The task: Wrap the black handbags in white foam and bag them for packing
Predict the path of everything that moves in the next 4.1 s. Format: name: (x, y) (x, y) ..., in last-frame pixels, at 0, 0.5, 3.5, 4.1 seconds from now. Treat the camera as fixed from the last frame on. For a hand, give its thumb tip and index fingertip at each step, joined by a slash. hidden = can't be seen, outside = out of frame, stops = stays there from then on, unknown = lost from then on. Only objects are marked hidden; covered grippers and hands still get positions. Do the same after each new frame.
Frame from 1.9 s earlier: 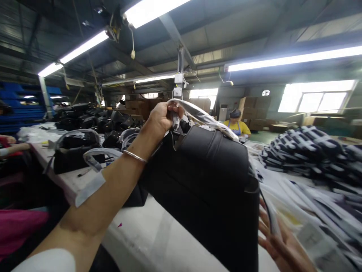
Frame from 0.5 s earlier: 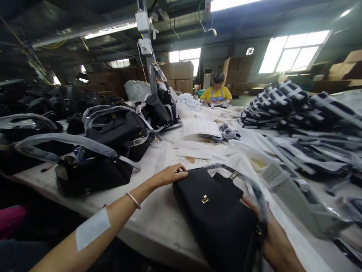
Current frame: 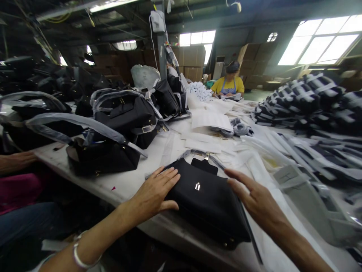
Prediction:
black handbag with gold clasp: (204, 200) (202, 191) (198, 186) (202, 206)
white foam sheet: (210, 120) (210, 120) (219, 116) (202, 177)
left hand: (179, 205)/(181, 177) (190, 199)/(196, 194) (199, 202)/(210, 194) (194, 205)/(198, 201)
right hand: (228, 180)/(224, 170) (224, 206)/(209, 196) (210, 125)/(214, 129) (206, 196)/(200, 196)

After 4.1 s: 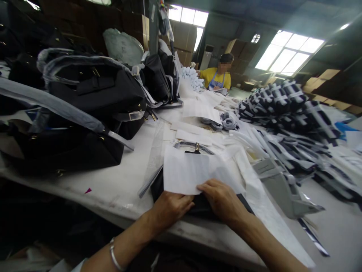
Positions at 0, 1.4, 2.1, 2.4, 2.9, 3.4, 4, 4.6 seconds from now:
black handbag with gold clasp: (201, 202) (199, 195) (196, 193) (196, 194) (195, 191) stops
white foam sheet: (198, 172) (205, 182) (200, 180) (200, 181) (197, 180) (200, 187) (199, 190) (199, 191)
left hand: (193, 203)/(196, 198) (190, 190)/(191, 193) (193, 196)/(198, 195) (192, 197)/(196, 199) (194, 210)/(202, 196) (198, 181)/(199, 178) (197, 173)/(192, 168) (194, 164)/(189, 170)
right hand: (204, 192)/(196, 192) (205, 195)/(197, 192) (200, 192)/(194, 189) (198, 194)/(197, 197) (206, 197)/(206, 204) (198, 176)/(195, 179) (200, 173)/(199, 169) (199, 167)/(201, 178)

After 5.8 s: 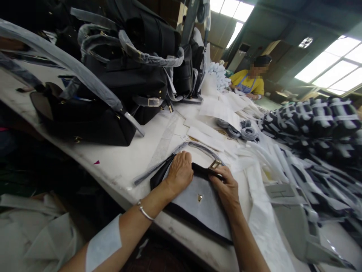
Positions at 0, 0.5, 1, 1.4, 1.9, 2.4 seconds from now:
left hand: (186, 167)/(191, 164) (182, 162)/(190, 164) (183, 163)/(191, 164) (196, 210)/(202, 207) (198, 231)/(202, 210) (193, 228)/(199, 211)
right hand: (210, 175)/(210, 172) (206, 206)/(199, 188) (202, 196)/(197, 186) (200, 192)/(195, 185) (201, 194)/(197, 187) (197, 202)/(195, 204)

